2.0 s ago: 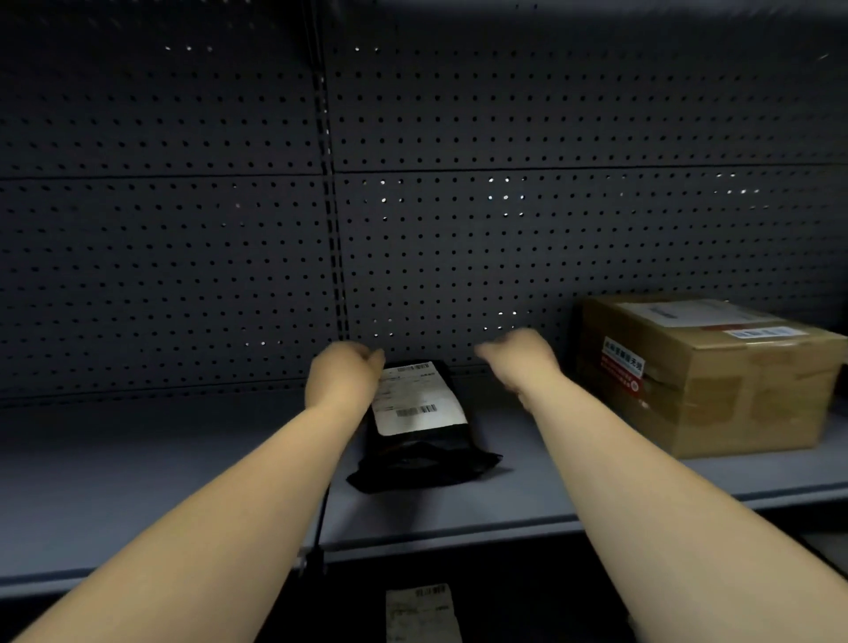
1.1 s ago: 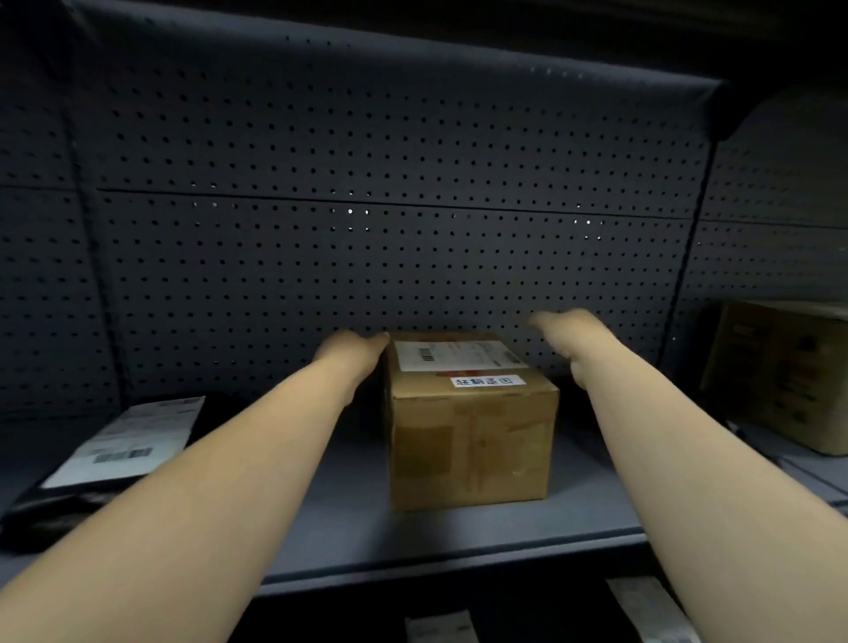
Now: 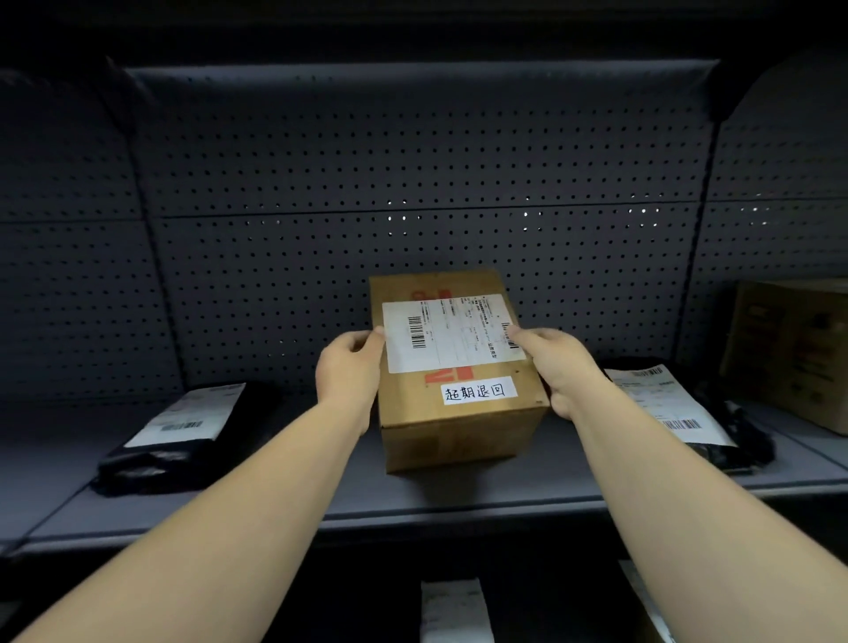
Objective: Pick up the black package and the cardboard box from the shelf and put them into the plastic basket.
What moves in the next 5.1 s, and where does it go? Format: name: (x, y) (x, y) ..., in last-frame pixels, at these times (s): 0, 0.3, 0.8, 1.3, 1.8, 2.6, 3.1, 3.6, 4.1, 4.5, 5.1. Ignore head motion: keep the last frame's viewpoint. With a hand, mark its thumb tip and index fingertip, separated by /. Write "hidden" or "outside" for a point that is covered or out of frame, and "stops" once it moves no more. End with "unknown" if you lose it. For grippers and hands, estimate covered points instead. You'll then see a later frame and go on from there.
small cardboard box with two white labels: (454, 367) (456, 368) (453, 372) (434, 373) (430, 375) (361, 352) (356, 359) (463, 326) (847, 301) outside outside
left hand: (374, 322)/(379, 331) (370, 326)/(371, 334) (432, 288)/(409, 250) (444, 268)/(422, 266) (430, 255)/(415, 272) (255, 276)/(261, 292) (239, 339)/(248, 340) (346, 317)/(346, 317) (689, 287)/(682, 294) outside outside
right hand: (505, 325)/(507, 334) (511, 343)/(512, 343) (518, 354)/(514, 352) (497, 353)/(497, 346) (496, 361)/(492, 355) (450, 357)/(443, 348) (473, 349)/(464, 339) (586, 305)/(572, 295) outside outside unknown

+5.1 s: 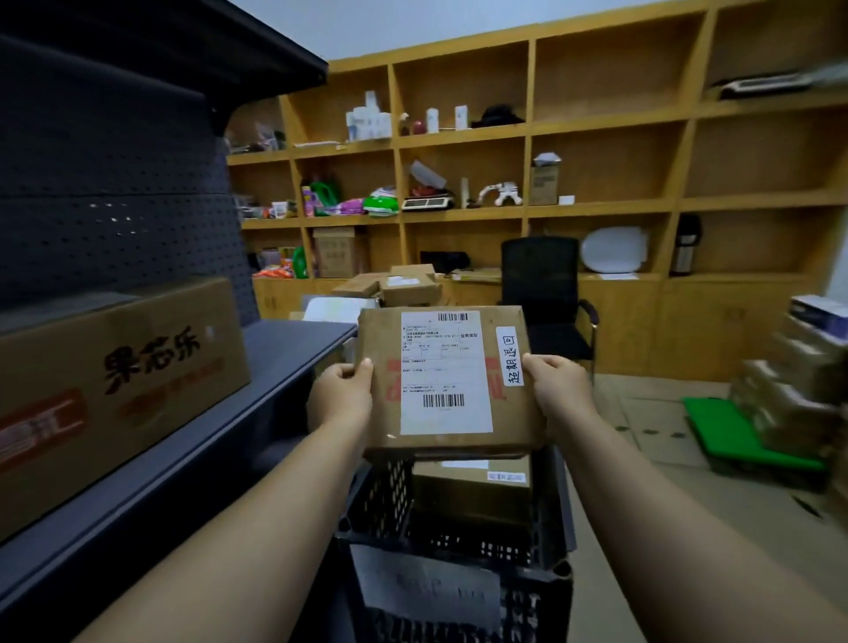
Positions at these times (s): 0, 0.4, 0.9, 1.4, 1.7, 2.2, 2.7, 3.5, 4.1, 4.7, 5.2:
small cardboard box with two white labels: (448, 379) (457, 425) (463, 475) (462, 476) (462, 491) (453, 515) (455, 532) (457, 542) (449, 525) stops
left hand: (361, 354)/(365, 370) (397, 406)/(399, 422) (414, 457)/(414, 473) (411, 459)/(409, 475) (410, 469)/(408, 485) (403, 497)/(398, 514) (409, 512)/(402, 521) (406, 524)/(399, 531) (417, 469)/(412, 475) (375, 396)/(362, 401) (265, 473)/(235, 494)
right hand: (523, 348)/(517, 359) (522, 414)/(512, 432) (528, 475)/(525, 490) (526, 472)/(526, 492) (530, 490)/(529, 501) (516, 515)/(515, 527) (518, 534)/(512, 535) (520, 542)/(526, 550) (500, 477)/(505, 480) (440, 391)/(439, 389) (343, 423)/(341, 415)

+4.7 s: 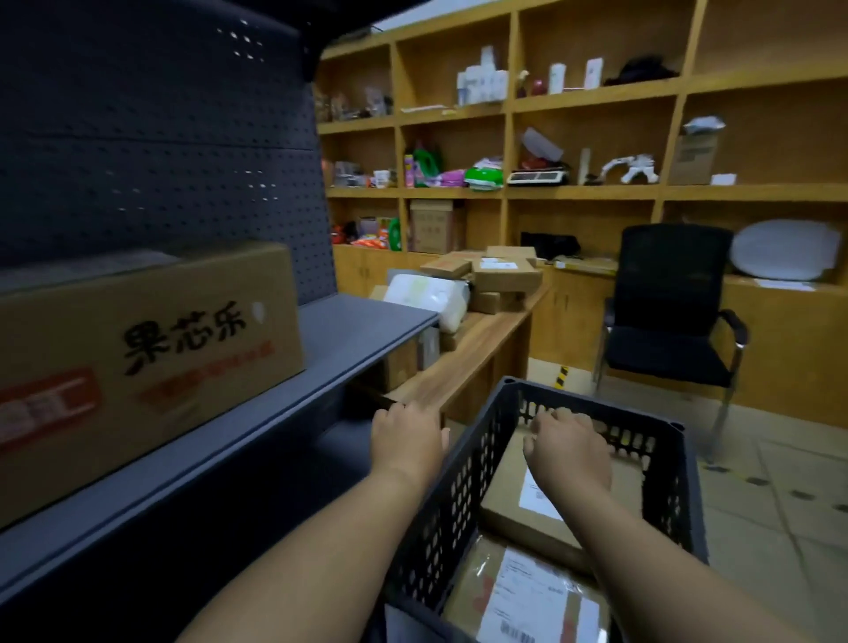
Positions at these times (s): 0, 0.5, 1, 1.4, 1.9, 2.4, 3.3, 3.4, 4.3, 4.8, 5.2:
left hand: (447, 418)/(430, 419) (274, 525)/(237, 542) unknown
right hand: (535, 427)/(534, 422) (394, 463)/(395, 448) outside outside outside outside outside outside unknown

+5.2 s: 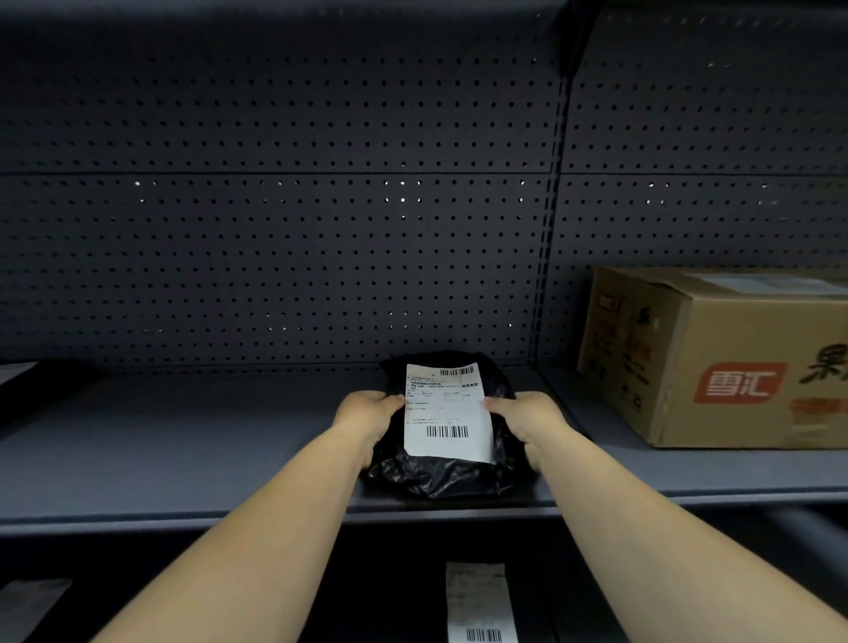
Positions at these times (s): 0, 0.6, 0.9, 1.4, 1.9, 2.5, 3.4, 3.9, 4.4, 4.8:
large cardboard box with red logo: (729, 357) (729, 357) (729, 357) (729, 357) (729, 357) (771, 362) (824, 267) outside (836, 328) (818, 355)
left hand: (402, 392)/(385, 392) (419, 368)/(395, 363) (475, 362)/(445, 355) (634, 319)/(585, 316) (691, 257)/(648, 278) (669, 253)/(616, 271) (688, 234)/(645, 223) (693, 266)/(664, 242) (676, 251)/(626, 255) (665, 269)/(619, 282)
right hand: (480, 400)/(483, 406) (499, 363)/(509, 353) (540, 373)/(549, 361) (746, 343)/(756, 328) outside outside outside outside outside outside

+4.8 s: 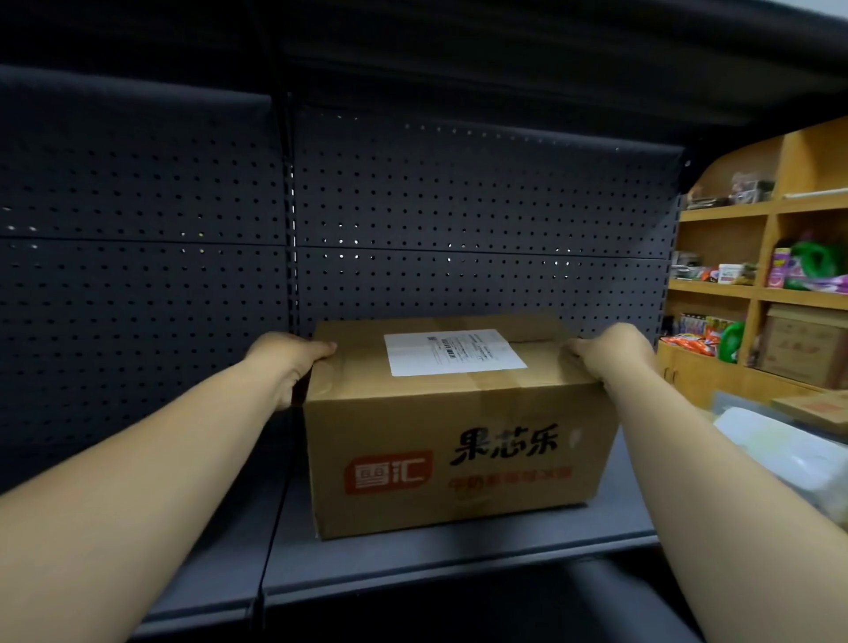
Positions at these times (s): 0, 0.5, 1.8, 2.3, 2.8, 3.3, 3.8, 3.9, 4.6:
large cardboard box with red logo: (460, 424) (457, 432) (405, 453) hidden hidden hidden hidden hidden hidden
left hand: (344, 343)/(322, 354) (350, 350)/(332, 364) outside unknown
right hand: (571, 339)/(596, 361) (565, 347)/(589, 366) (165, 393)/(196, 383) outside unknown

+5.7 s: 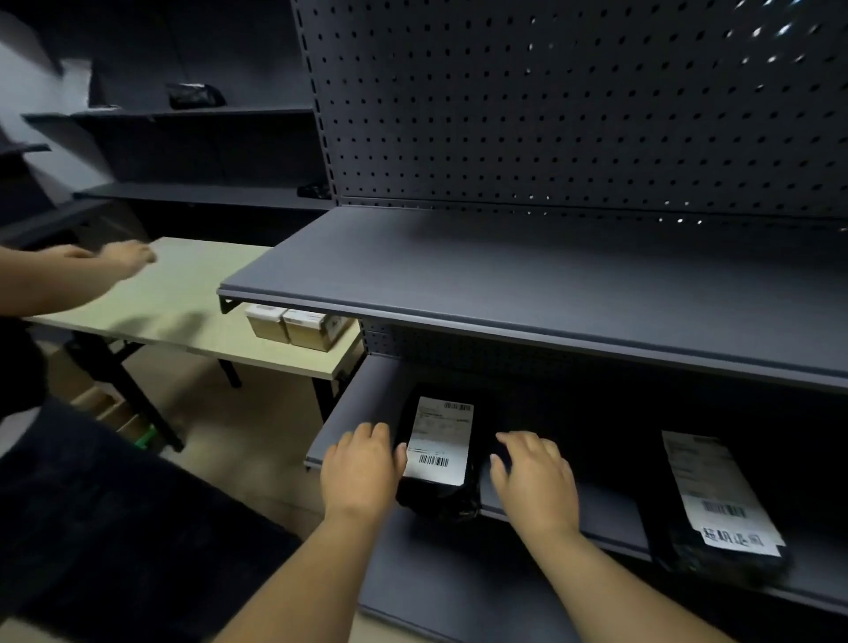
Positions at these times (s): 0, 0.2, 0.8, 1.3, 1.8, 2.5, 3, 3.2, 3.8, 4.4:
narrow black package with white label: (441, 451) (441, 451) (437, 449) (430, 434) (424, 426) (437, 434) (438, 442) stops
left hand: (401, 435)/(385, 428) (399, 426)/(387, 418) (404, 424)/(408, 437) (404, 417)/(408, 424) (393, 421)/(393, 416) (406, 425)/(406, 422) (409, 433)/(410, 434) (409, 436)/(409, 435) (403, 425)/(393, 433) (508, 441)/(498, 425)
right hand: (493, 449)/(496, 423) (486, 445)/(492, 424) (470, 449)/(481, 451) (464, 435)/(455, 437) (453, 444)/(463, 436) (467, 441)/(486, 440) (468, 449)/(478, 451) (466, 452)/(474, 454) (487, 444)/(495, 446) (600, 475)/(609, 457)

